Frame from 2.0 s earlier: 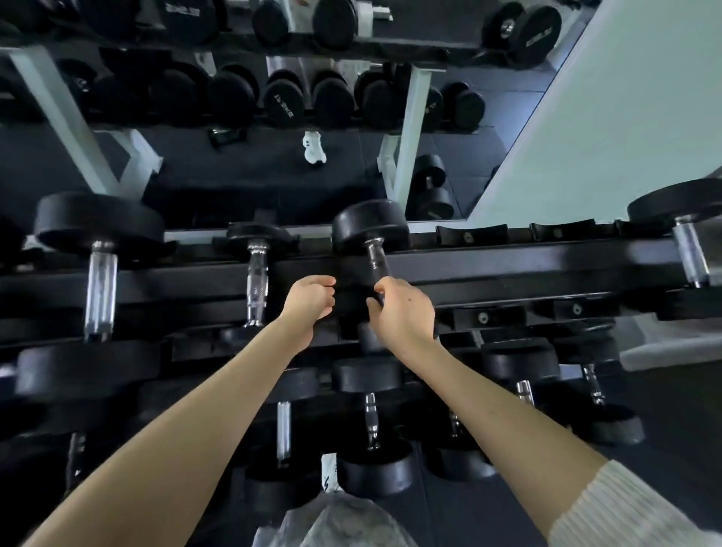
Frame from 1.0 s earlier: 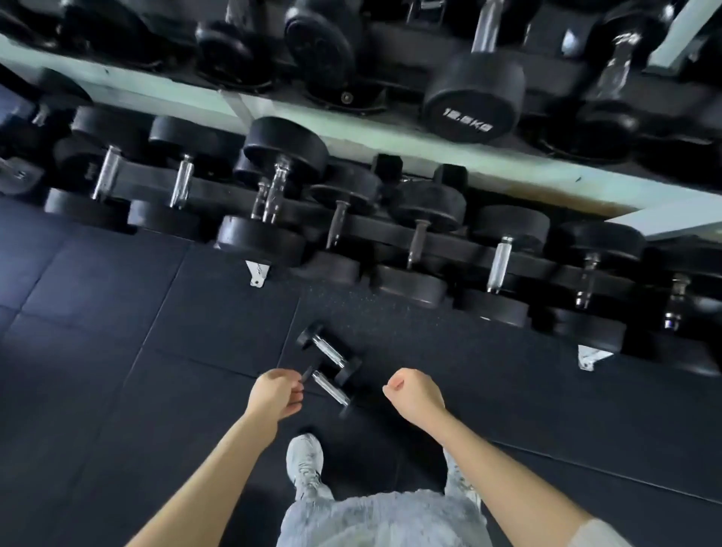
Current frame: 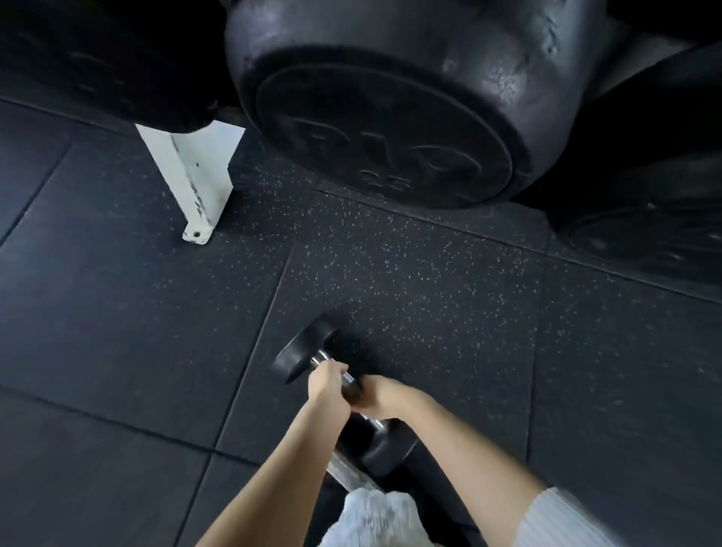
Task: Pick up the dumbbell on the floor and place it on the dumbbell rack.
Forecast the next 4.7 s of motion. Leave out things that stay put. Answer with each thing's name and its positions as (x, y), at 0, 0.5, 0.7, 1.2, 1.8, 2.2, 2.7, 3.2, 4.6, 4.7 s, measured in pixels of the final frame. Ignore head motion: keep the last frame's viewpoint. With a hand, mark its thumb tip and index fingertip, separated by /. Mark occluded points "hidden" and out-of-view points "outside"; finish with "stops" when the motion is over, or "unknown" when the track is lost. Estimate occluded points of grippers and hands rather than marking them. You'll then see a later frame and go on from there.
medium black dumbbell with silver handle: (349, 391) (368, 439) outside hidden hidden hidden hidden hidden hidden hidden
left hand: (349, 369)/(349, 367) (368, 425)/(371, 415) (430, 499)/(473, 530) unknown
right hand: (338, 398)/(356, 409) (364, 447)/(374, 444) outside unknown

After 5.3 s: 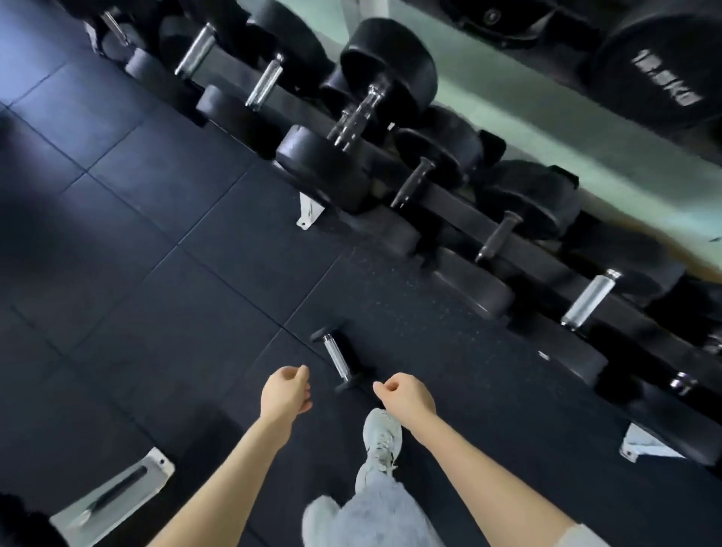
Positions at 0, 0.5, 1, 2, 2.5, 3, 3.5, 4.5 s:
small black dumbbell with straight silver handle: (337, 358) (337, 358) (336, 357) (582, 517) outside outside outside outside
left hand: (304, 369)/(311, 377) (316, 343)/(318, 357) (327, 337)/(334, 343) (606, 420)/(612, 472) outside outside outside outside
right hand: (378, 382)/(387, 397) (338, 362)/(352, 360) (329, 360)/(339, 371) (568, 525)/outside outside outside outside outside

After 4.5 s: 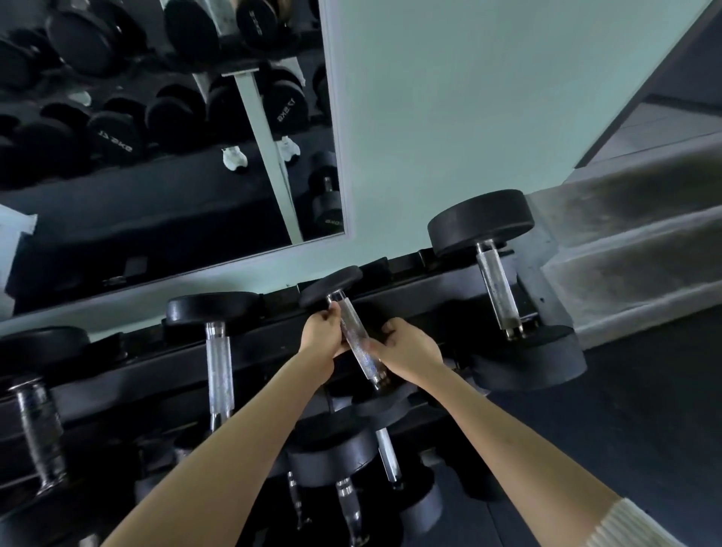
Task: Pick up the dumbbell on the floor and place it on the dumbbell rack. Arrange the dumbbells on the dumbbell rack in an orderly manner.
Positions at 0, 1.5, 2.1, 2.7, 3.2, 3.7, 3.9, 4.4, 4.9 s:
black dumbbell with dark metal handle: (42, 434) (42, 434) (42, 434) (42, 434) (42, 434) (42, 434) (42, 434) (42, 433) (58, 430)
left hand: (336, 303)/(349, 317) (333, 267)/(330, 282) (195, 268)/(218, 284) (195, 317)/(201, 293) (184, 321)/(186, 298) (153, 328)/(154, 291) (5, 370)/(26, 342) outside outside/(20, 355)
right hand: (361, 335)/(383, 328) (352, 339)/(361, 337) (366, 326)/(378, 318) (202, 385)/(220, 384) (205, 390)/(215, 380) (198, 385)/(233, 366) (147, 408)/(173, 396) (21, 433)/(74, 421) (35, 439)/(80, 436)

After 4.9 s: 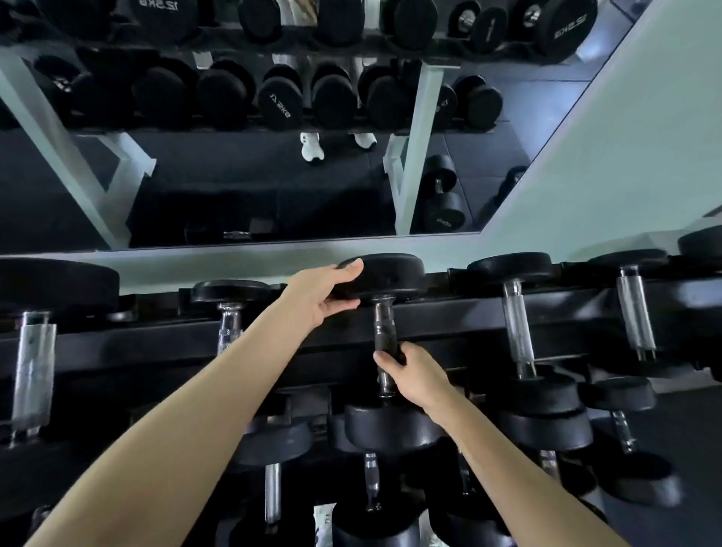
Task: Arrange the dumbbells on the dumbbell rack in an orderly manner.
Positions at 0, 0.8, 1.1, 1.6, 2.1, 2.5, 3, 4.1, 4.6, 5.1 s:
black dumbbell with dark metal handle: (386, 344) (382, 343) (386, 327) (386, 327) (386, 327) (386, 327) (386, 327) (386, 327) (386, 327) hidden
small black dumbbell with contoured chrome handle: (229, 336) (229, 336) (229, 336) (229, 336) (227, 353) (221, 352) (206, 350) stops
left hand: (366, 264)/(348, 272) (334, 267)/(326, 275) (194, 307)/(203, 317) (61, 376)/(73, 378) (203, 313)/(219, 268) (196, 304)/(213, 265) (45, 356)/(79, 324) outside outside outside
right hand: (373, 347)/(384, 356) (379, 342)/(400, 339) (359, 363)/(362, 358) (204, 408)/(221, 401) (209, 375)/(243, 346) (207, 373)/(236, 344) (152, 374)/(174, 357) outside outside outside

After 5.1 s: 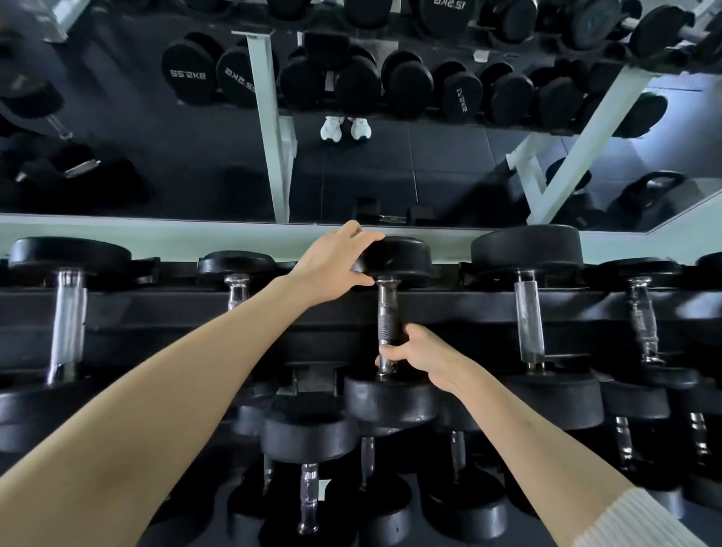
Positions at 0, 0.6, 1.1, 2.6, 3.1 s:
left hand: (373, 277)/(381, 229) (288, 306)/(292, 270) outside outside outside
right hand: (378, 351)/(382, 342) (382, 327)/(383, 322) (35, 408)/(54, 403) outside outside

